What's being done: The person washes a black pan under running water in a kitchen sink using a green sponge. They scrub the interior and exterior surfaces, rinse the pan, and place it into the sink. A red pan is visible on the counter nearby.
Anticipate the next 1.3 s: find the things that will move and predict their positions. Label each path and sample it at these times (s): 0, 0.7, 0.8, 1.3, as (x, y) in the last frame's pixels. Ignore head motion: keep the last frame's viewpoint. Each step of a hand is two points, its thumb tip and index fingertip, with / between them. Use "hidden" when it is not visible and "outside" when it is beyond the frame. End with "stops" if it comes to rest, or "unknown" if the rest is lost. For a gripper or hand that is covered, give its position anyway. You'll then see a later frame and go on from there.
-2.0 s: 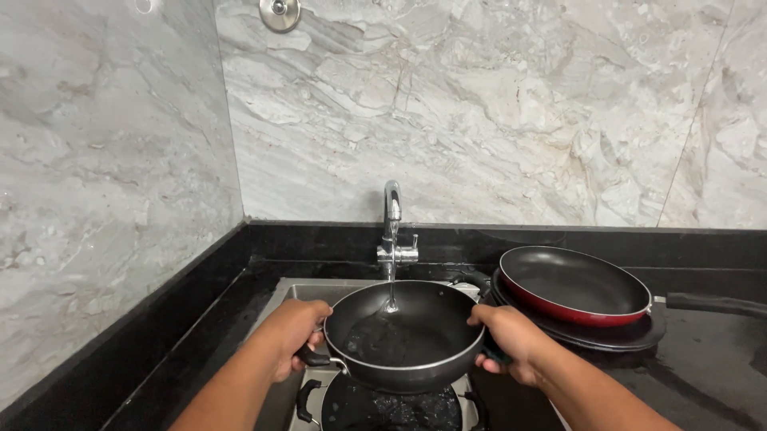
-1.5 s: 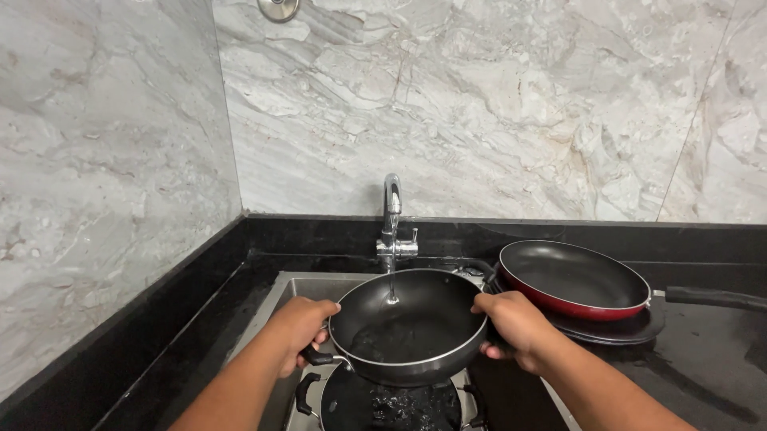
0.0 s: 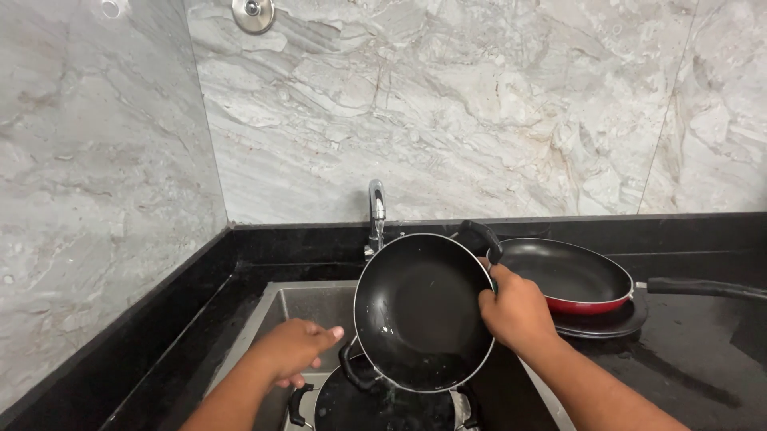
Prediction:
black two-handled pan: (423, 312) (394, 307) (389, 299) (387, 306)
green sponge: hidden (485, 293) (482, 290) (563, 373)
left hand: (339, 330)/(325, 338) (325, 299)/(327, 288) (318, 290)/(319, 277) (312, 287)/(315, 262)
right hand: (489, 293)/(486, 267) (470, 294)/(470, 278) (459, 292)/(470, 277) (471, 315)/(499, 296)

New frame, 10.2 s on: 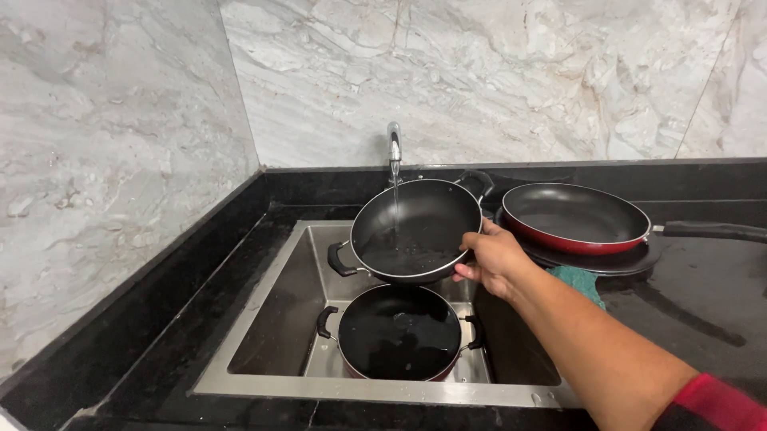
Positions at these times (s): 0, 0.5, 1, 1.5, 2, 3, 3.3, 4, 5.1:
black two-handled pan: (416, 231) (414, 230) (408, 238) (400, 273) (403, 266) (402, 220) (407, 226) (408, 225) (390, 250)
right hand: (462, 245)/(458, 223) (461, 244)/(457, 220) (462, 246)/(459, 235) (463, 258)/(456, 270) (458, 256)/(450, 231) (481, 211)/(468, 241) (479, 213)/(467, 231) (478, 202)/(487, 219) (461, 222)/(464, 220)

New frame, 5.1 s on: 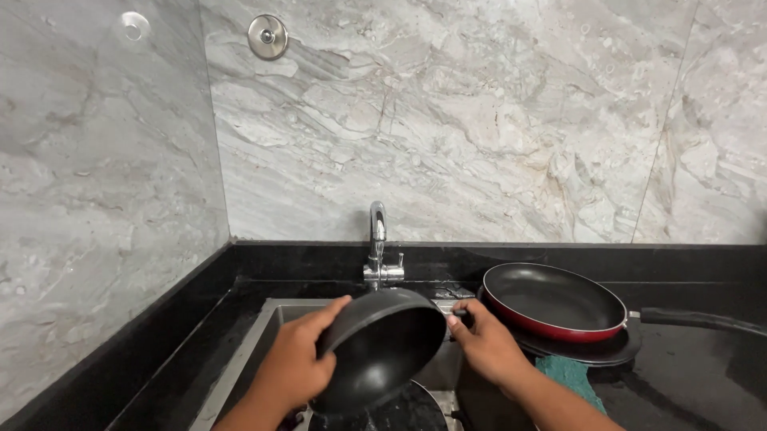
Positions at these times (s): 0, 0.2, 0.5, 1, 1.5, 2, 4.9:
black two-handled pan: (379, 351) (376, 365) (370, 343) (386, 345) (407, 342) (381, 346) (389, 348)
left hand: (327, 356)/(348, 293) (316, 356)/(332, 326) (310, 345)/(318, 361) (322, 345)/(338, 366) (348, 356)/(362, 383) (312, 341)/(325, 328) (319, 347)/(328, 335)
right hand: (450, 319)/(452, 315) (452, 321)/(458, 303) (428, 343)/(439, 345) (445, 333)/(447, 349) (469, 326)/(462, 313) (445, 360)/(456, 374) unknown

